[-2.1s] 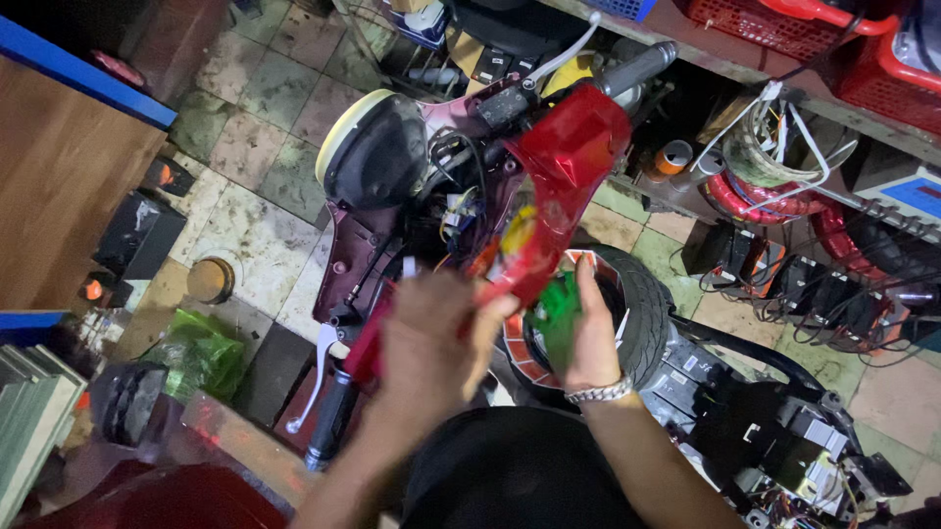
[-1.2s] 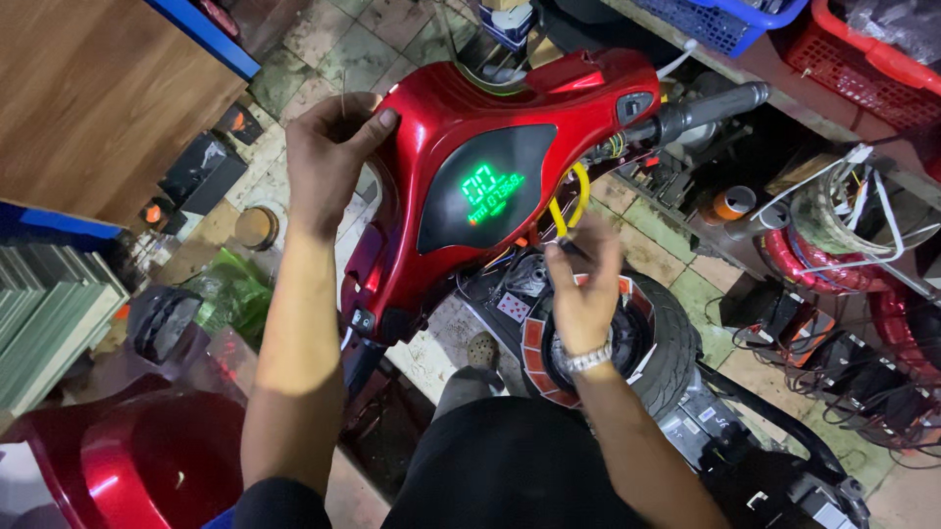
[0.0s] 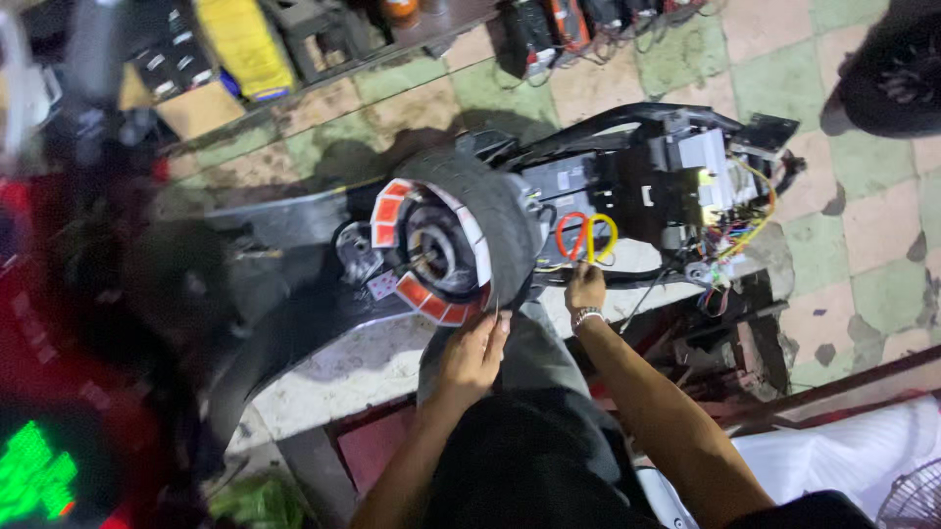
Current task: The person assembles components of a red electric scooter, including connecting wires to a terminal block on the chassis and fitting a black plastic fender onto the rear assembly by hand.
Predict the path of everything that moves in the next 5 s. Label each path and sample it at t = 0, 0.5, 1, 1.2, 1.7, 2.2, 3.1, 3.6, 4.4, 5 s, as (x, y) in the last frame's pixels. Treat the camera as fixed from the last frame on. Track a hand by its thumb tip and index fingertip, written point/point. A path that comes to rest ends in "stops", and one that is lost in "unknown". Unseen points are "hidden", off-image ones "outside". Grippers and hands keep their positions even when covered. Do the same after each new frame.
orange and yellow scissors: (585, 244) (579, 246) (359, 295) (350, 259) (359, 253) stops
short thin wire piece: (497, 306) (517, 300) hidden hidden hidden hidden (370, 384) hidden hidden (272, 478)
gray throttle grip: hidden hidden hidden hidden hidden (99, 96) (106, 64) (44, 116) stops
left hand: (503, 326)/(507, 322) (534, 312)/(528, 308) (393, 328)/(393, 338) (373, 284)/(380, 293) (352, 327)/(348, 323) (362, 416)/(368, 397) (375, 395)/(381, 380) (260, 509)/(254, 478) (315, 434)/(342, 428) (282, 489)/(282, 464)
right hand: (584, 256)/(580, 267) (569, 280)/(566, 287) (427, 341)/(429, 333) (455, 369)/(457, 358) (346, 312)/(338, 284) (180, 104)/(142, 113) (162, 97)/(100, 89) (275, 362)/(276, 355) (244, 436)/(244, 444) (282, 441)/(277, 436)

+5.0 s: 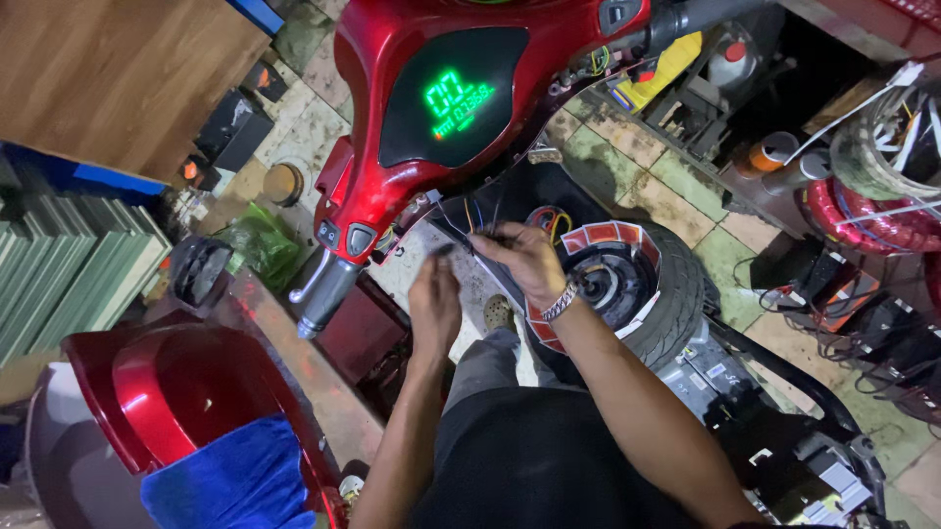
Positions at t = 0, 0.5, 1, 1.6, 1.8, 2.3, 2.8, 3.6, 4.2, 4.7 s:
short thin wire piece: (445, 250) (465, 212) (462, 218) (467, 216) (465, 217) (443, 243) (499, 326) (583, 451) outside hidden
gray throttle grip: (706, 12) (706, 12) (684, 21) (716, 8) (715, 9) (721, 12) hidden hidden hidden hidden
left hand: (447, 261)/(452, 252) (476, 219)/(480, 225) (473, 229)/(477, 252) (478, 227)/(486, 242) (470, 229)/(480, 241) (439, 251)/(454, 245) (490, 255)/(512, 268) (607, 444)/(609, 454) outside outside
right hand: (479, 244)/(474, 238) (516, 232)/(517, 211) (681, 72)/(676, 39) (680, 39)/(681, 22) (681, 39)/(682, 23) (690, 47)/(686, 20) (688, 112)/(729, 59) (566, 455)/(556, 445) outside outside

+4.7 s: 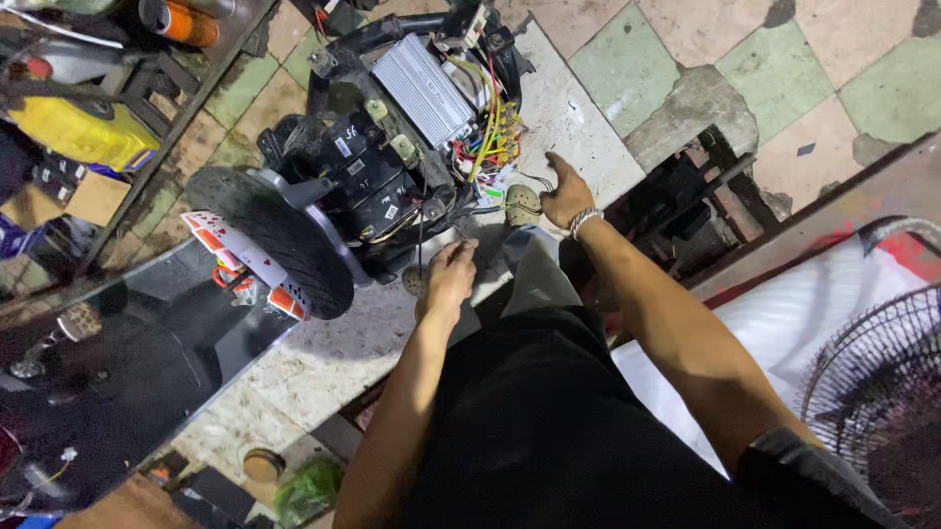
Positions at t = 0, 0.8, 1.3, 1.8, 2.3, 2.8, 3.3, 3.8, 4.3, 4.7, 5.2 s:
thin wires with white connectors: (500, 184) (523, 226) (522, 223) (503, 212) (489, 206) (511, 214) (512, 192) (506, 188) stops
white circuit breaker: hidden (476, 28) (476, 28) (476, 28) (476, 28) (476, 28) (417, 21) stops
left hand: (471, 245)/(476, 245) (523, 246)/(531, 245) (518, 229)/(518, 225) (471, 206)/(484, 209) (479, 208)/(463, 211) (491, 160)/(476, 165) (449, 162)/(441, 177) (488, 173)/(486, 185) (482, 176)/(479, 178) (487, 169)/(491, 174) (480, 162)/(481, 164)
right hand: (545, 187)/(549, 149) (550, 205)/(542, 213) (548, 211)/(540, 215) (531, 191)/(526, 186) (507, 199)/(502, 197) (525, 197)/(518, 205) (528, 182)/(519, 189) (512, 175)/(504, 188) (499, 178)/(499, 177) (501, 186)/(498, 187) (517, 192)/(512, 198)

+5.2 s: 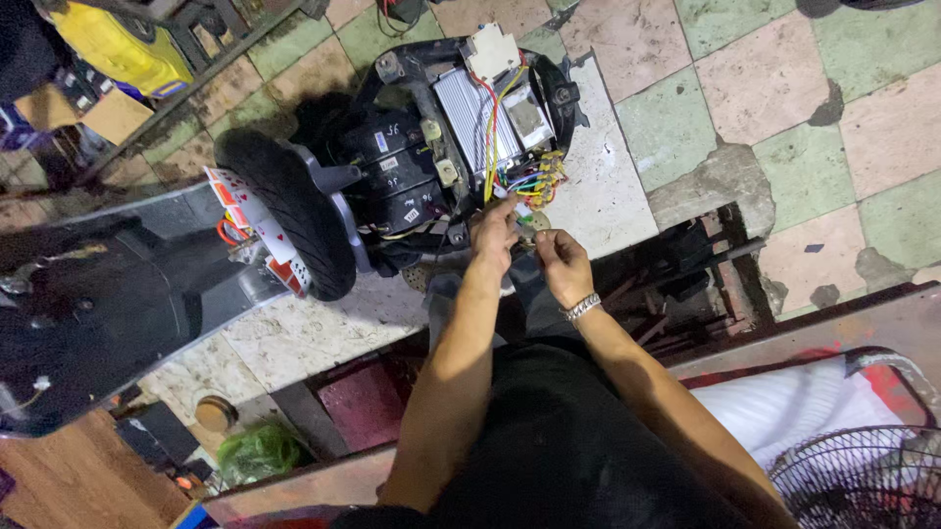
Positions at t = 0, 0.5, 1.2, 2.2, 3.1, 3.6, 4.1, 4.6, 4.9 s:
left hand: (514, 198)/(515, 199) (514, 198)/(523, 199) (516, 201)/(522, 206) (507, 210)/(512, 213) (499, 210)/(504, 224) (498, 211)/(505, 222) (498, 210)/(505, 222) (499, 211)/(506, 219) (502, 215)/(511, 226)
right hand: (542, 237)/(536, 241) (531, 232)/(525, 235) (529, 225)/(530, 236) (545, 223)/(542, 225) (561, 210)/(556, 205) (560, 212)/(553, 205) (565, 200)/(553, 199) stops

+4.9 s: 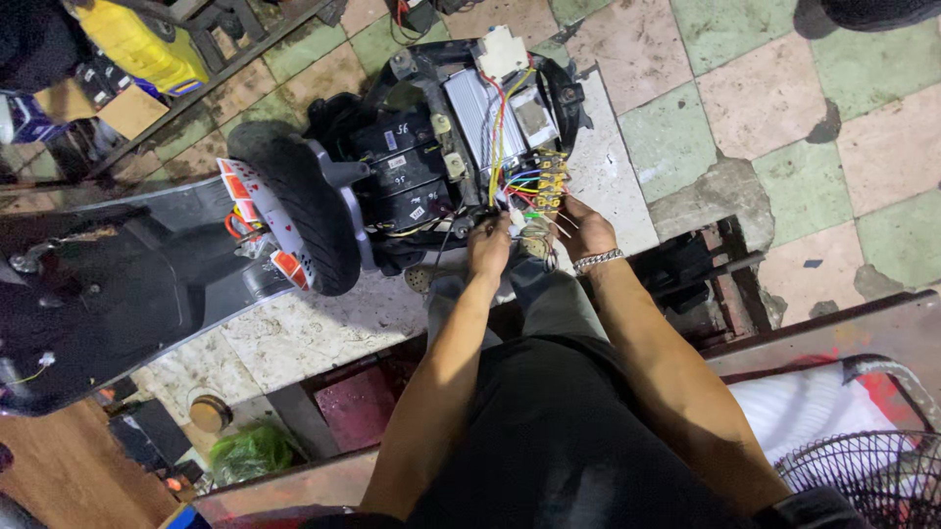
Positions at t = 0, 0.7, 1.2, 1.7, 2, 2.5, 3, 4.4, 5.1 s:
short thin wire piece: hidden hidden hidden (464, 279) (460, 263) (448, 261) (436, 266) (486, 285) (418, 304)
left hand: (506, 213)/(514, 224) (490, 252)/(500, 261) (425, 237)/(473, 240) (429, 237)/(476, 240) (456, 247)/(456, 236) (422, 248)/(419, 239) (419, 261)/(418, 252) (455, 308)/(448, 287) (416, 325)/(425, 337)
right hand: (572, 198)/(556, 193) (572, 204)/(562, 196) (485, 288)/(476, 285) (466, 289)/(459, 283) (476, 261)/(470, 269) (464, 276)/(458, 278) (464, 292)/(449, 288) (466, 255)/(476, 265) (404, 279)/(419, 284)

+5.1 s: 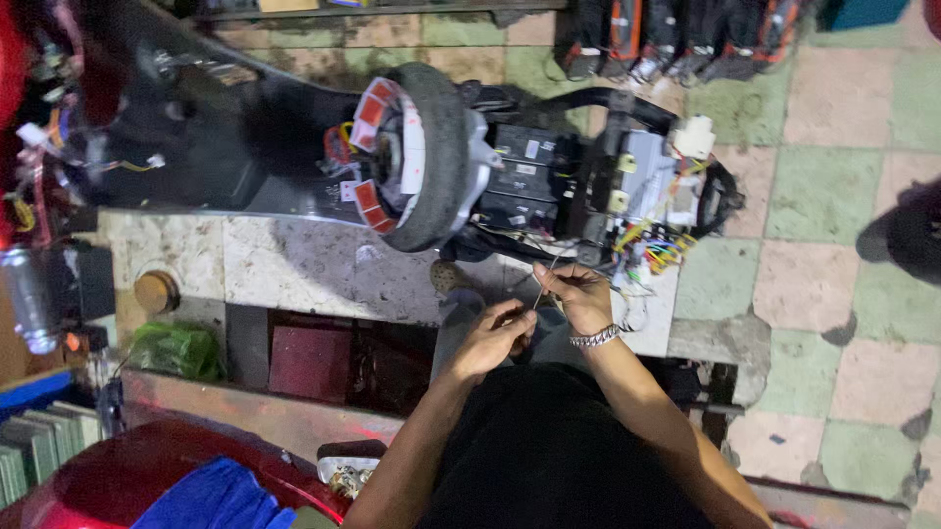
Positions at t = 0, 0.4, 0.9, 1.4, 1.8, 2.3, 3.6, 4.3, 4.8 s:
red handlebar cover with display: hidden outside outside outside outside outside (5, 18) outside (2, 22)
short thin wire piece: (541, 297) (496, 234) (347, 237) hidden hidden hidden hidden hidden hidden
left hand: (535, 314)/(532, 328) (434, 338)/(439, 342) (332, 277)/(338, 299) (302, 252)/(312, 262) (51, 204)/(45, 196) outside (4, 118)/(3, 62) outside outside
right hand: (539, 270)/(546, 280) (480, 234)/(488, 243) (338, 245)/(352, 249) (468, 187)/(490, 187) (209, 158)/(204, 138) outside outside/(20, 4) outside outside

